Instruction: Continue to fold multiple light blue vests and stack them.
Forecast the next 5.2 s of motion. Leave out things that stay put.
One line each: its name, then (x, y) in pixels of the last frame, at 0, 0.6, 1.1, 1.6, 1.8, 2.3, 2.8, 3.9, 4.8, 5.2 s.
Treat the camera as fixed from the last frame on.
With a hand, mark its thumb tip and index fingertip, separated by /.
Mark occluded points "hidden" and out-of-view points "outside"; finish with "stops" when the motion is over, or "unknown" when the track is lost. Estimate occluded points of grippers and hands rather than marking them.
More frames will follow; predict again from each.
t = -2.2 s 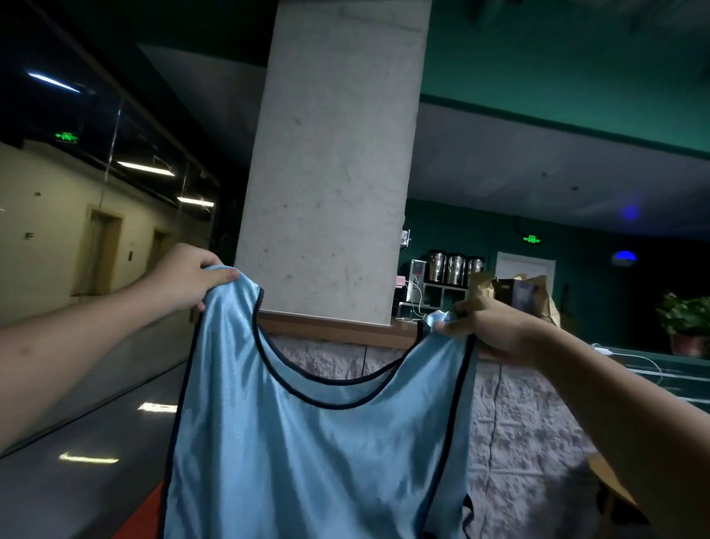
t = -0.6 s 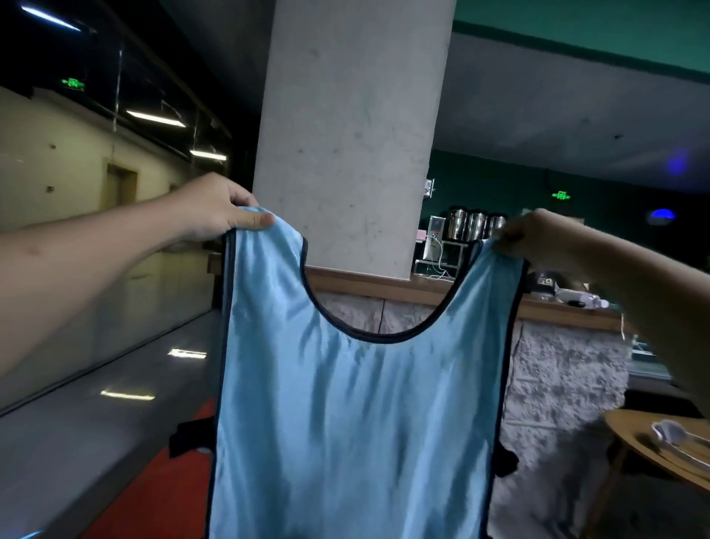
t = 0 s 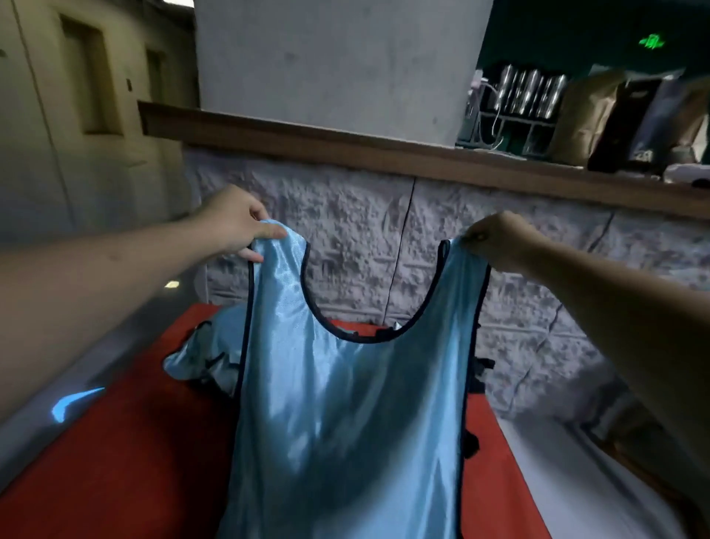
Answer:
light blue vest with black trim: (353, 450) (345, 445) (342, 468) (335, 491) (336, 490) (343, 490) (340, 484) (342, 471) (338, 482) (339, 488)
left hand: (285, 235)/(266, 236) (302, 311)/(290, 295) (250, 524)/(242, 474) outside outside outside outside outside outside outside
right hand: (463, 241)/(463, 245) (420, 306)/(422, 303) (412, 528)/(452, 500) outside outside outside outside outside outside outside

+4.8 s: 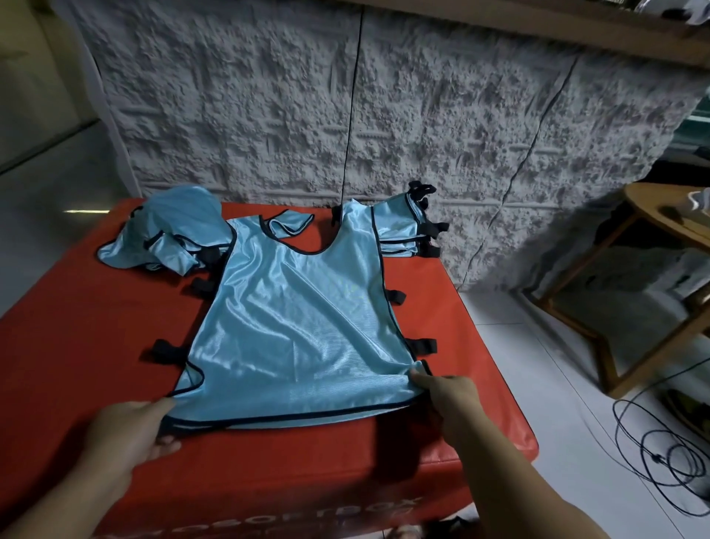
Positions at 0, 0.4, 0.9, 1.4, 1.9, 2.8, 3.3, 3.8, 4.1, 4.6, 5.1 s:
light blue vest with black trim: (300, 328) (301, 333) (299, 325) (303, 336) (301, 334) (296, 322) (294, 320) (293, 344) (296, 391) (304, 452) (308, 472)
left hand: (180, 402)/(176, 412) (176, 409)/(181, 411) (175, 395)/(170, 395) (170, 418)/(187, 413) (160, 455)/(175, 416) (167, 403)/(163, 424) (164, 398)/(155, 421) (150, 430)/(155, 428) (107, 449)/(98, 450) (85, 425)/(81, 440) (99, 387)/(93, 403)
right hand: (401, 372)/(416, 388) (417, 382)/(416, 386) (420, 373)/(432, 373) (427, 370)/(430, 380) (429, 416)/(414, 380) (420, 369)/(414, 374) (419, 365)/(419, 366) (446, 390)/(432, 377) (468, 397)/(459, 406) (516, 401)/(516, 419) (497, 365)/(513, 403)

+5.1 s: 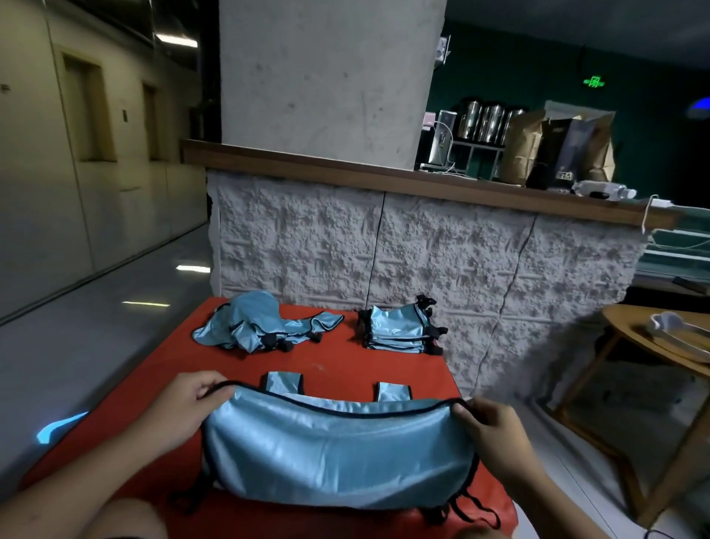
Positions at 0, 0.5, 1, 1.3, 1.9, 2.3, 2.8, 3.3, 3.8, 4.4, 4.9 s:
left hand: (238, 391)/(235, 398) (264, 372)/(254, 383) (281, 370)/(263, 380) (283, 372)/(268, 375) (298, 386)/(297, 369) (289, 375)/(287, 370) (284, 365)/(278, 369) (306, 392)/(298, 376) (317, 384)/(314, 368) (294, 379)/(285, 363) (255, 428)/(242, 427)
right hand: (452, 407)/(462, 432) (427, 386)/(432, 405) (413, 388)/(422, 409) (411, 385)/(420, 401) (376, 398)/(390, 388) (406, 387)/(407, 385) (404, 382)/(409, 385) (360, 399)/(373, 385) (351, 389)/(360, 373) (376, 391)/(390, 378) (400, 420)/(405, 407)

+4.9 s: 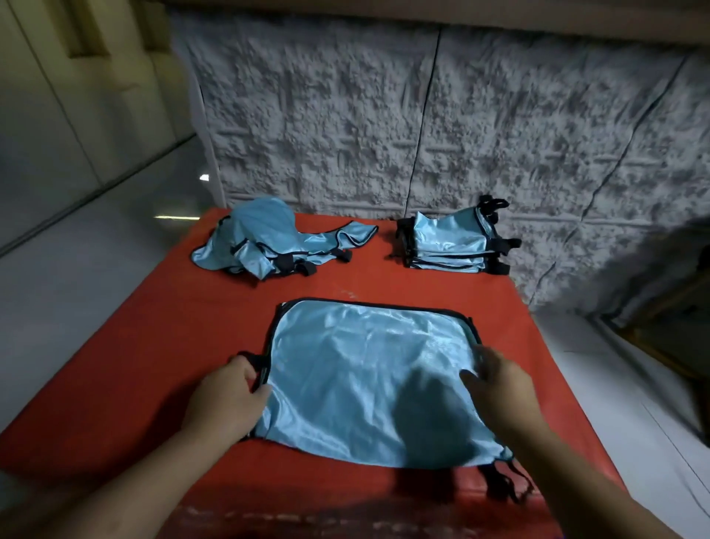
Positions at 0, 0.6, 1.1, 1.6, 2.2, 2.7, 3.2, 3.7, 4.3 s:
left hand: (270, 384)/(253, 384) (276, 452)/(269, 434) (230, 425)/(248, 419) (212, 425)/(229, 420) (303, 434)/(306, 395) (300, 442)/(305, 393) (302, 431)/(303, 385) (311, 399)/(300, 364) (312, 374)/(303, 353)
right hand: (465, 375)/(471, 355) (490, 465)/(488, 447) (535, 479)/(510, 466) (533, 455)/(538, 457) (492, 468)/(496, 465) (526, 494)/(507, 486) (491, 447)/(498, 454) (486, 372)/(480, 364) (469, 337)/(472, 341)

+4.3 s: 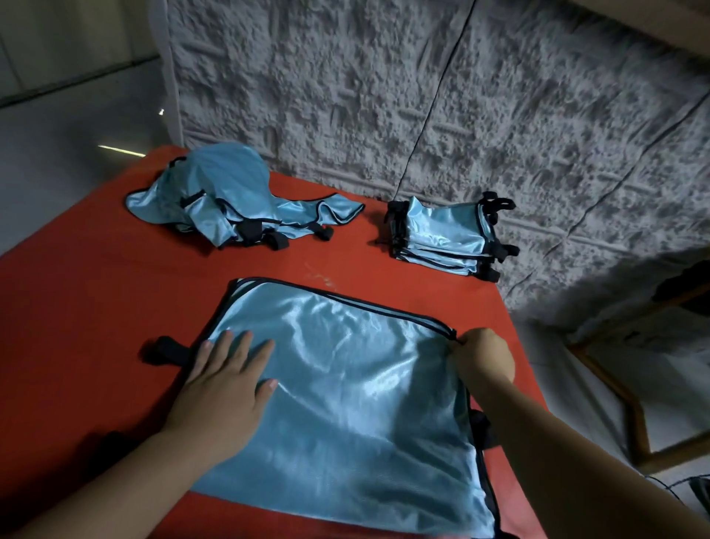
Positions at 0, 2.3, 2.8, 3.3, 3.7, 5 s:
light blue vest with black trim: (338, 402) (305, 401) (294, 397) (322, 396) (385, 408) (406, 410)
right hand: (457, 350)/(459, 355) (260, 291)/(220, 273) (251, 280)/(238, 291) (274, 267)/(254, 277) (347, 272)/(329, 279) (483, 345)/(457, 332)

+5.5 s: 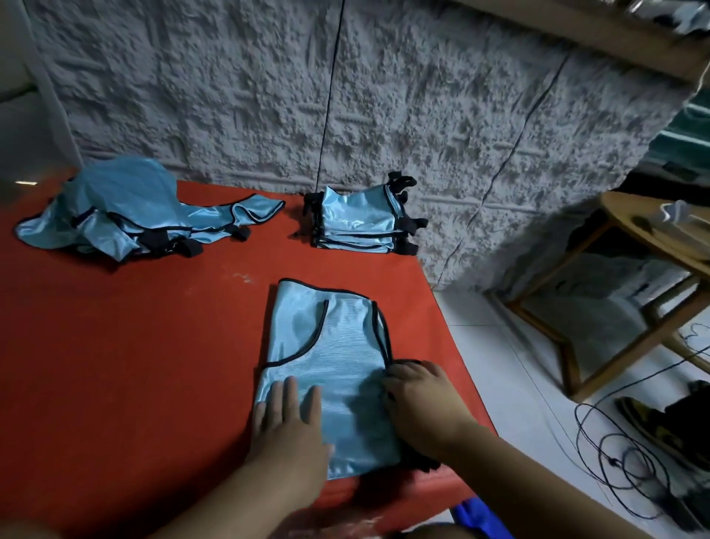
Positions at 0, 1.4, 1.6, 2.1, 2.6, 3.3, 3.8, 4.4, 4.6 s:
light blue vest with black trim: (330, 380) (285, 371) (261, 369) (259, 369) (257, 367) (256, 362) (245, 359) (240, 401) (230, 411)
left hand: (330, 437)/(313, 380) (260, 408)/(235, 382) (232, 417)/(208, 380) (227, 370)/(213, 340) (203, 393)/(226, 379) (193, 435)/(209, 418) (198, 450)/(194, 420) (178, 477)/(172, 457) (158, 478)/(131, 491)
right hand: (390, 399)/(384, 392) (312, 359)/(333, 328) (288, 355)/(310, 323) (289, 354)/(309, 324) (291, 354)/(308, 323) (277, 482)/(270, 409) (316, 424)/(300, 406) (333, 469)/(320, 442) (329, 463)/(331, 456)

